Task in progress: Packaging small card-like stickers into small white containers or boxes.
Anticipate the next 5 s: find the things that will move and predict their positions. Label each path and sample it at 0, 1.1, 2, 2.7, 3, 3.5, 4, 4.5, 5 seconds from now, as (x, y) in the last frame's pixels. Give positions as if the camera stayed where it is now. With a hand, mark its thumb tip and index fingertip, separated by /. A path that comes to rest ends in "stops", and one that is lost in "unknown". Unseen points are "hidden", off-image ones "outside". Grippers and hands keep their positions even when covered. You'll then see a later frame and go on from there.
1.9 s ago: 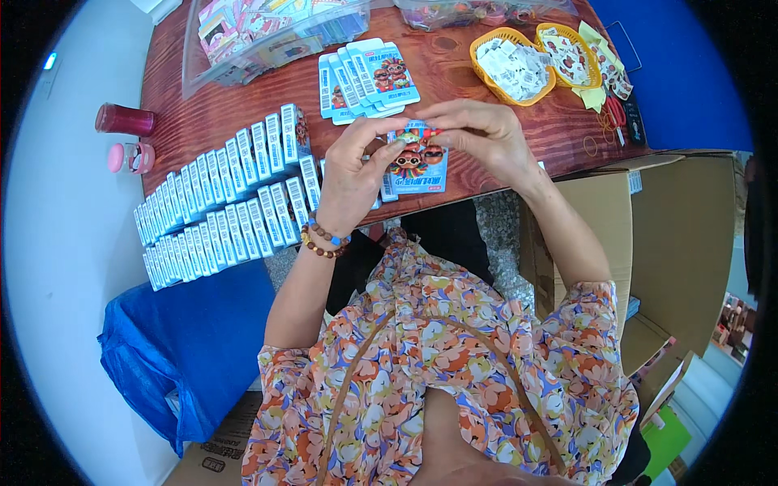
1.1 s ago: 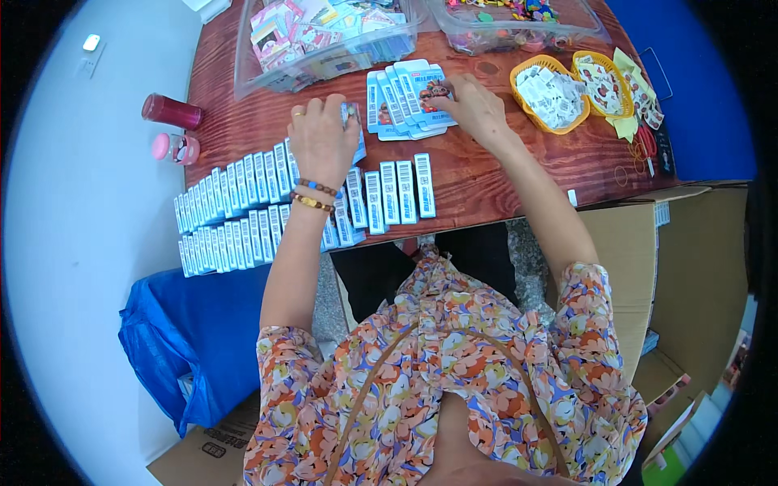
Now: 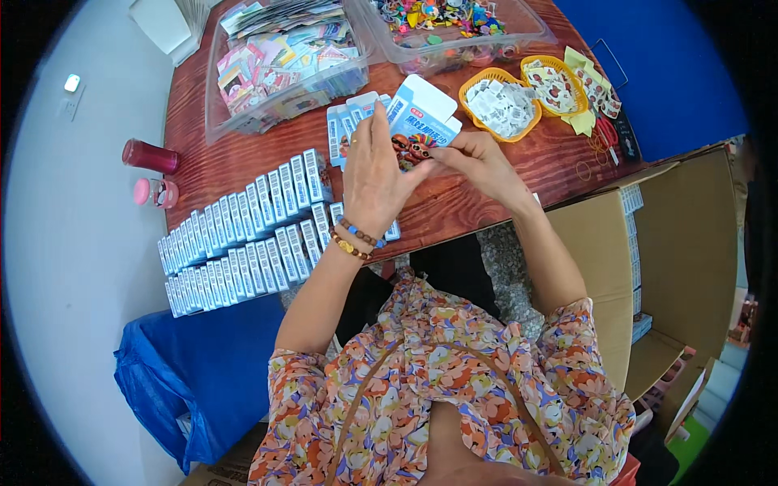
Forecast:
small blue cartoon box: (415, 126) (398, 162) (394, 198) (398, 197) (402, 197) (399, 115) (288, 159) (282, 155) (308, 138)
pink cartoon cat card packet: hidden hidden hidden hidden hidden hidden (298, 77) (293, 57) (327, 96)
left hand: (429, 165)/(378, 103) (404, 170)/(368, 132) (391, 198)/(374, 160) (394, 196)/(373, 146) (401, 198)/(391, 160) (370, 167)/(321, 125) (323, 166)/(263, 140) (314, 169)/(265, 146) (332, 158)/(286, 128)
right hand: (436, 153)/(429, 160) (419, 148)/(418, 121) (414, 146)/(402, 145) (418, 176)/(393, 144) (427, 173)/(409, 155) (411, 110)/(402, 110) (290, 79)/(305, 67) (311, 48)/(318, 47) (354, 63)/(347, 65)

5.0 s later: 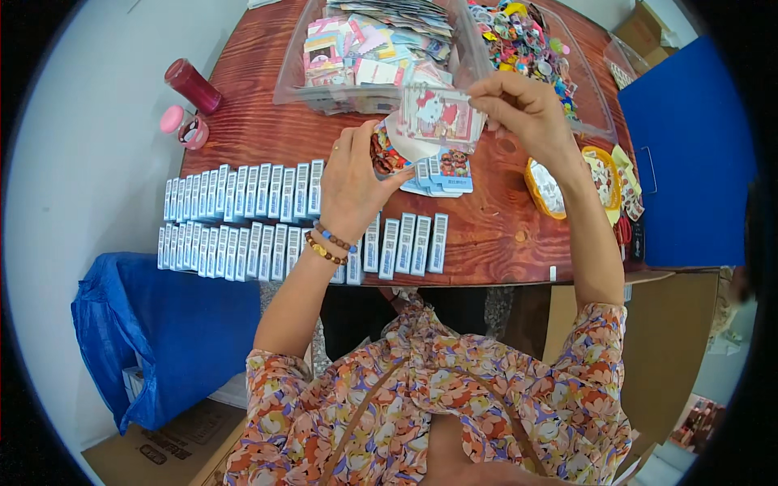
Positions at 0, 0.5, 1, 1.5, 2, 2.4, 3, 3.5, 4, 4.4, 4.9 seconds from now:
small blue cartoon box: (396, 146) (441, 165) (438, 155) (434, 169) (437, 167) (435, 154) (482, 161) (481, 178) (484, 183) (486, 192) (502, 189)
pink cartoon cat card packet: (438, 115) (461, 162) (439, 149) (434, 165) (437, 165) (436, 151) hidden hidden hidden hidden hidden
small green toy ring: hidden hidden hidden hidden hidden (506, 80) (528, 126) (503, 178) hidden hidden hidden
small white sachet: hidden hidden hidden hidden hidden hidden hidden hidden hidden (540, 168) (559, 174)
left hand: (406, 173)/(375, 125) (440, 194)/(427, 130) (443, 187)/(420, 126) (440, 205)/(421, 135) (440, 202)/(425, 132) (444, 187)/(425, 126) (480, 193)/(464, 136) (488, 208)/(469, 147) (490, 216)/(468, 156) (484, 224)/(474, 161) (494, 220)/(489, 161)
right hand: (478, 100)/(469, 97) (466, 138)/(459, 133) (479, 111)/(470, 102) (512, 100)/(519, 100) (508, 102)/(502, 101) (512, 80)/(514, 84) (519, 129)/(516, 134) (506, 155)/(493, 139) (568, 172)/(564, 170) (542, 171)/(550, 170) (556, 178)/(563, 184)

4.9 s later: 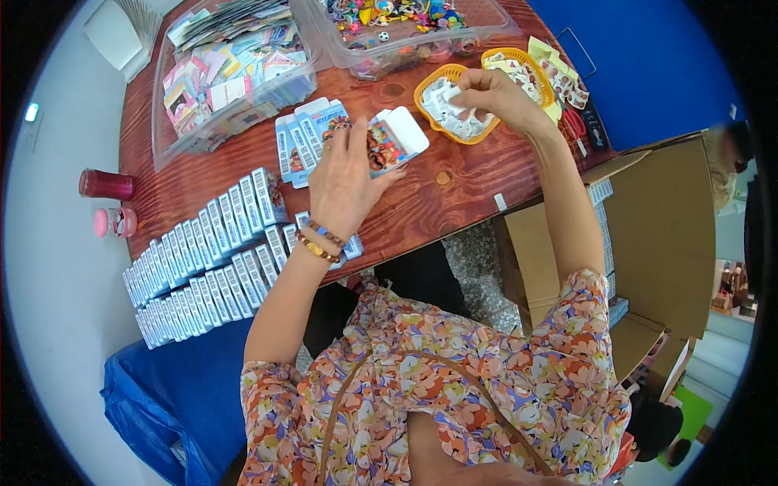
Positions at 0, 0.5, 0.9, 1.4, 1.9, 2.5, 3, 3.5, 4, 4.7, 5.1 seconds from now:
small blue cartoon box: (390, 141) (389, 140) (378, 143) (398, 141) (353, 147) (340, 140) (342, 175) (345, 204) (347, 220) (346, 222) (354, 219)
small square cartoon sticker: hidden hidden (518, 77) (462, 86) (405, 147) stops
left hand: (398, 176)/(361, 121) (401, 173)/(359, 119) (390, 178)/(348, 124) (406, 175)/(366, 120) (390, 167)/(338, 120) (379, 155)/(319, 119) (347, 171)/(320, 137) (352, 200)/(345, 172) (353, 210)/(328, 169) (354, 213)/(344, 169) (356, 213)/(349, 179)
right hand: (451, 100)/(463, 103) (451, 86)/(441, 76) (517, 83)/(528, 82) (476, 77)/(476, 82) (389, 130)/(382, 121) (385, 153)/(380, 119) (383, 153)/(375, 118) (375, 156)/(359, 151) (370, 175)/(353, 169) (381, 193)/(359, 168) (388, 193)/(366, 177)

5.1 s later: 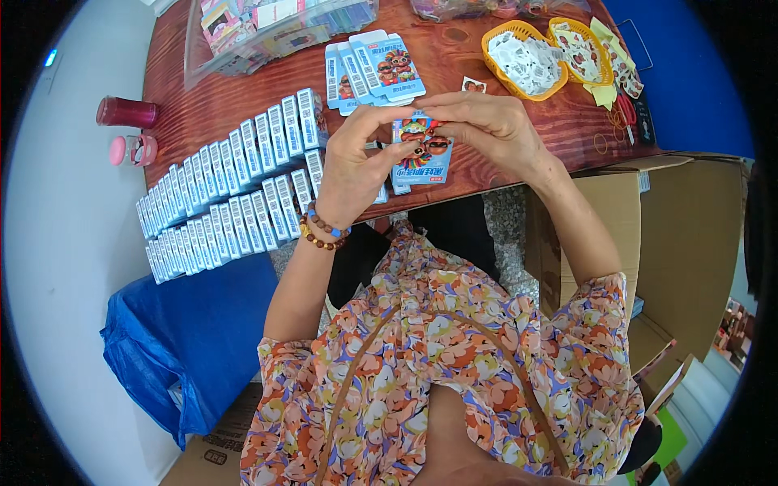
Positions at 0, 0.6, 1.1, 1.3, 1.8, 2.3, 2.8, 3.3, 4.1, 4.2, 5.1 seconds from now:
small blue cartoon box: (421, 148) (313, 94) (336, 115) (332, 125) (326, 120) (316, 111) stops
small blue cartoon box: (393, 66) (391, 64) (425, 56) (419, 59) (429, 53) (434, 76) (402, 76) (403, 122) (398, 151) (398, 154) (412, 150)
left hand: (410, 148)/(408, 112) (312, 93)/(294, 70) (331, 100)/(319, 83) (332, 103)/(318, 83) (377, 90)/(334, 47) (433, 126)/(392, 46) (421, 113)/(372, 68) (392, 129)/(364, 79) (393, 146)/(374, 95) (393, 147)/(371, 96) (407, 147)/(401, 92)
right hand: (448, 133)/(428, 112) (395, 77)/(384, 59) (374, 86)/(357, 59) (412, 55)/(433, 34) (433, 43)/(446, 41) (445, 54)/(438, 53) (420, 90)/(432, 58) (434, 94)/(426, 79) (424, 99)/(404, 94) (425, 101)/(404, 94) (448, 111)/(427, 87)

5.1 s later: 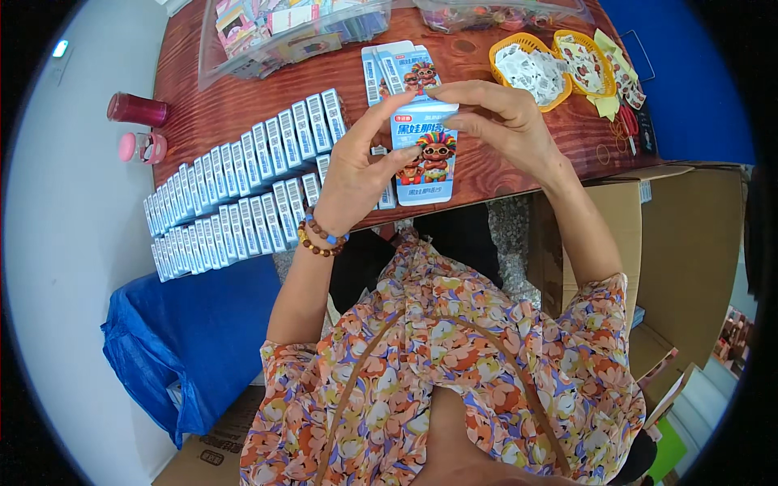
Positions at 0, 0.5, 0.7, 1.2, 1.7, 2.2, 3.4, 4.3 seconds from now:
small blue cartoon box: (424, 153) (429, 152) (431, 158) (453, 122) (310, 87) (308, 97) (353, 70) (357, 78)
white card packet with pink edge: (293, 18) (293, 18) (293, 18) (293, 18) (293, 18) (301, 26) (358, 59) (359, 79)
left hand: (417, 153)/(413, 99) (423, 156)/(414, 99) (421, 157)/(418, 105) (411, 127)/(391, 83) (349, 113)/(282, 76) (343, 119)/(282, 91) (369, 104)/(319, 55) (377, 113)/(332, 53)
right hand: (457, 119)/(438, 95) (458, 117)/(439, 102) (458, 133)/(444, 109) (470, 98)/(457, 84) (317, 9)/(326, 2) (320, 21)/(333, 9) outside (449, 0)/outside

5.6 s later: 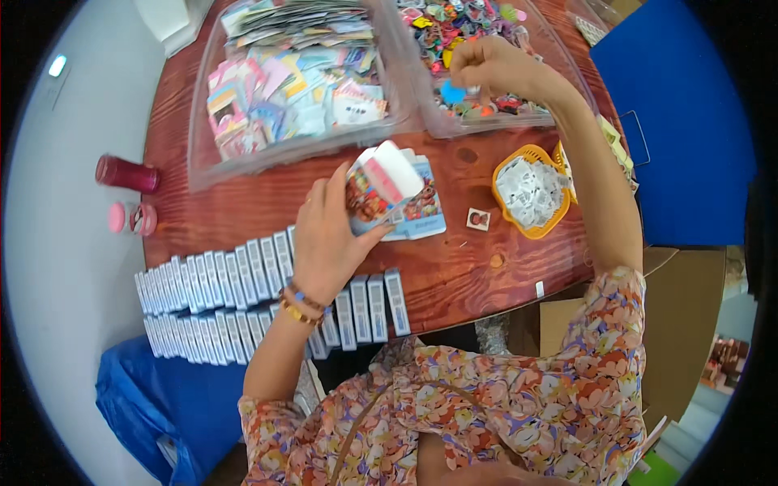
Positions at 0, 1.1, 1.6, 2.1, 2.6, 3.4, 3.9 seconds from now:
small blue cartoon box: (381, 187) (371, 212) (396, 253) (403, 302) (406, 310) stops
white card packet with pink edge: (383, 180) (374, 190) (393, 227) (404, 273) hidden hidden hidden
left hand: (381, 228)/(346, 166) (404, 234)/(340, 208) (380, 270)/(349, 228) (389, 303)/(386, 270) (393, 313)/(379, 275) (390, 312)/(379, 263) (395, 311)/(392, 276)
right hand: (455, 86)/(461, 89) (396, 245)/(414, 212) (426, 256)/(423, 212) (433, 283)/(426, 269) (425, 283)/(411, 271) (432, 287)/(414, 275) (435, 293)/(420, 275)

